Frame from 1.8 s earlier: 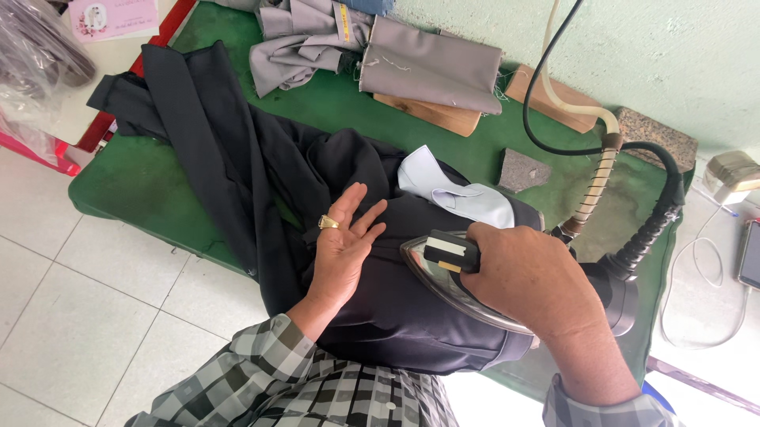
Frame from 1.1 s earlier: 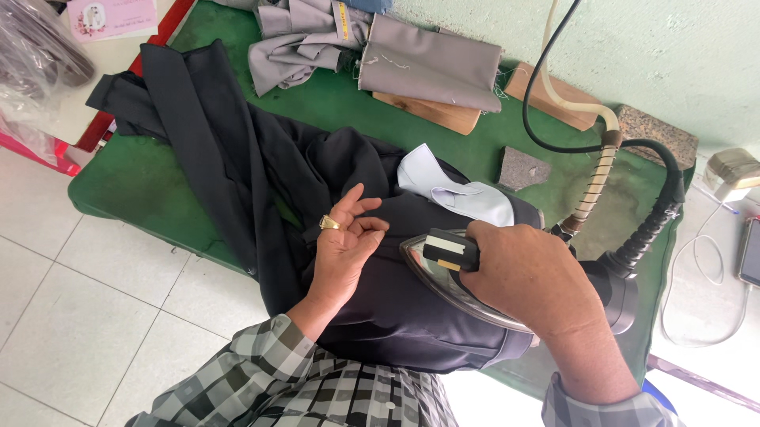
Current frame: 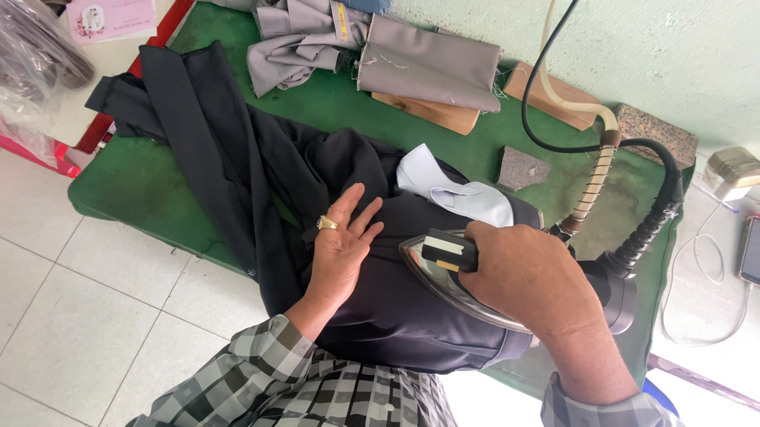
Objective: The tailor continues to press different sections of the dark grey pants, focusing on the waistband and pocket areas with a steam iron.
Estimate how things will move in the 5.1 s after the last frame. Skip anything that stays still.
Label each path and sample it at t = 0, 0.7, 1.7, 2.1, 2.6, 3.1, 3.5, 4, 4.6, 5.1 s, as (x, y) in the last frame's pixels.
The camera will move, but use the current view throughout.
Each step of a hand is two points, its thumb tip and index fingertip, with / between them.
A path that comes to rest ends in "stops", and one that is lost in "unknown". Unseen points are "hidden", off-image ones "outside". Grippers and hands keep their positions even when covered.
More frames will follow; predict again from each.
left hand: (371, 248)/(359, 192) (381, 242)/(365, 194) (371, 235)/(362, 193) (371, 235)/(362, 193) (359, 236)/(349, 188) stops

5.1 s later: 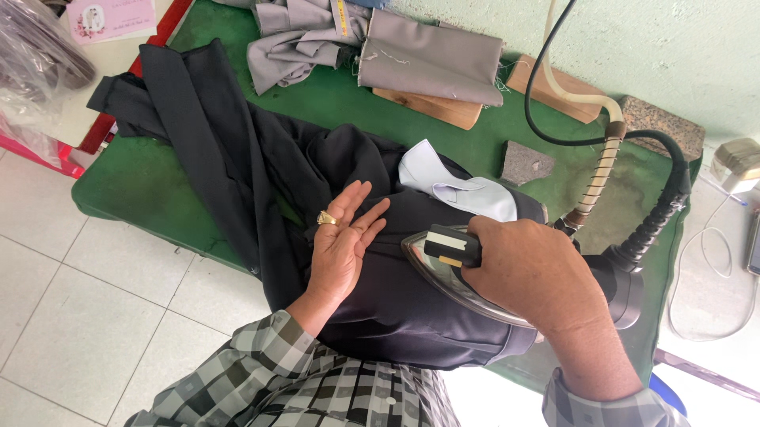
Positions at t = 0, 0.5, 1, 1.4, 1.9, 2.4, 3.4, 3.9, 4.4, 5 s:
steam iron with black handle: (514, 279) (513, 280) (514, 282) (513, 281) (515, 283) (503, 278) (393, 247) (561, 277) (596, 288) (556, 280)
left hand: (363, 238)/(360, 190) (375, 245)/(364, 190) (387, 246)/(372, 192) (385, 242)/(370, 197) (370, 236)/(362, 193) (381, 280)/(375, 237) (277, 248)/(281, 221) (430, 298)/(434, 241) (445, 299)/(447, 259) (413, 268)/(421, 239)
right hand: (472, 274)/(475, 251) (470, 275)/(476, 255) (469, 276)/(477, 259) (465, 277)/(476, 261) (468, 278)/(477, 259) (426, 286)/(467, 263) (328, 244)/(359, 231) (503, 278)/(520, 253) (581, 279)/(590, 282) (515, 272)/(537, 262)

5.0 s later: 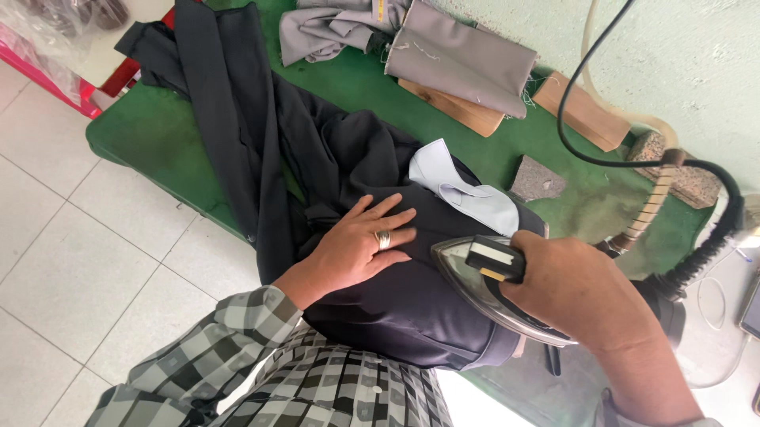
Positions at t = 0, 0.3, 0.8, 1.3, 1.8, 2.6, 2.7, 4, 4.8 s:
steam iron with black handle: (546, 297) (525, 286) (497, 274) (470, 261) (426, 248) (379, 235) (396, 240) (534, 304) (401, 245)
left hand: (407, 261)/(420, 234) (405, 279)/(418, 203) (368, 250)/(364, 238) (360, 244)/(357, 220) (336, 246)/(339, 228) (279, 236)/(299, 236) (285, 217)/(302, 201) (408, 298)/(407, 202) (345, 341)/(353, 322)
right hand: (507, 282)/(531, 276) (484, 271)/(498, 260) (459, 261)/(472, 254) (423, 255)/(439, 243) (351, 248)/(402, 238) (324, 225)/(350, 209) (338, 227)/(363, 213) (510, 293)/(521, 288) (368, 227)/(373, 224)

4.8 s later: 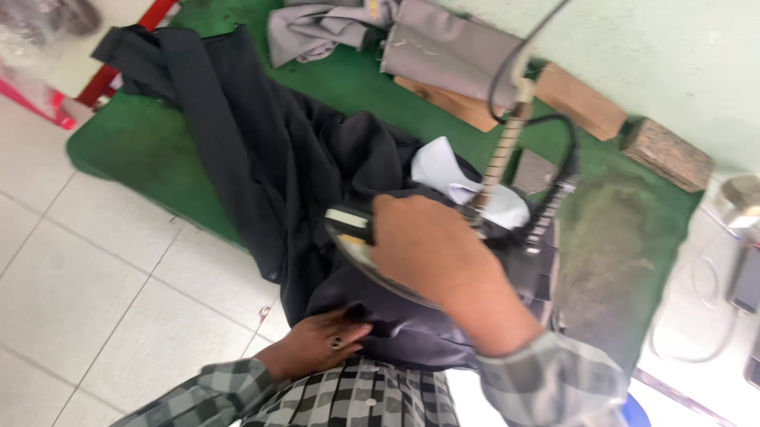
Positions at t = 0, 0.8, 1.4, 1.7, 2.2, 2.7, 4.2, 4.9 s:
steam iron with black handle: (425, 259) (588, 318) (566, 305) (571, 306) (608, 322) (661, 265) (593, 207) (593, 207)
dark grey pants: (341, 204) (341, 204) (341, 204) (341, 204) (341, 204) (341, 204) (380, 224) (381, 238)
light wooden clapper block: (448, 103) (448, 103) (453, 92) (458, 111) (411, 245) (550, 279) (410, 98) (410, 98)
folded grey fabric: (452, 56) (452, 56) (468, 47) (463, 66) stops
left hand: (362, 353)/(369, 334) (431, 192)/(427, 168) (464, 123)/(494, 83) (478, 124)/(497, 70) (447, 296)/(490, 255) (607, 321)/(629, 272) (339, 247)/(335, 218) (323, 197)/(309, 232)
right hand: (390, 243)/(392, 238) (571, 295)/(585, 299) (531, 308)/(552, 292) (564, 297)/(576, 291) (593, 298)/(607, 310) (653, 246)/(671, 252) (563, 287)/(547, 304) (581, 280)/(595, 283)

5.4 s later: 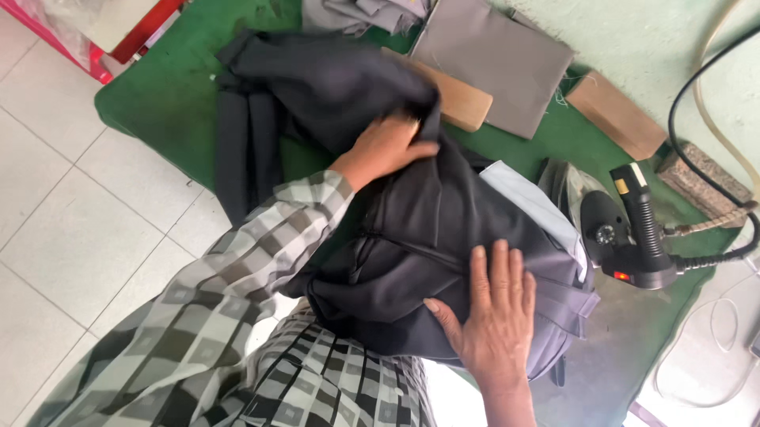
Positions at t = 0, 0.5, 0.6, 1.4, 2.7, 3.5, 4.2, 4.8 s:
left hand: (439, 152)/(418, 139) (369, 239)/(368, 240) (361, 236)/(361, 238) (343, 240)/(353, 231) (405, 305)/(425, 261) (410, 285)/(436, 268) (445, 297)/(461, 281) (454, 295)/(462, 281)
right hand: (428, 310)/(480, 254) (396, 265)/(406, 256) (380, 258)/(391, 249) (366, 253)/(362, 225) (486, 334)/(545, 293) (452, 294)/(513, 245) (517, 278)/(585, 251) (636, 202)/(659, 244)

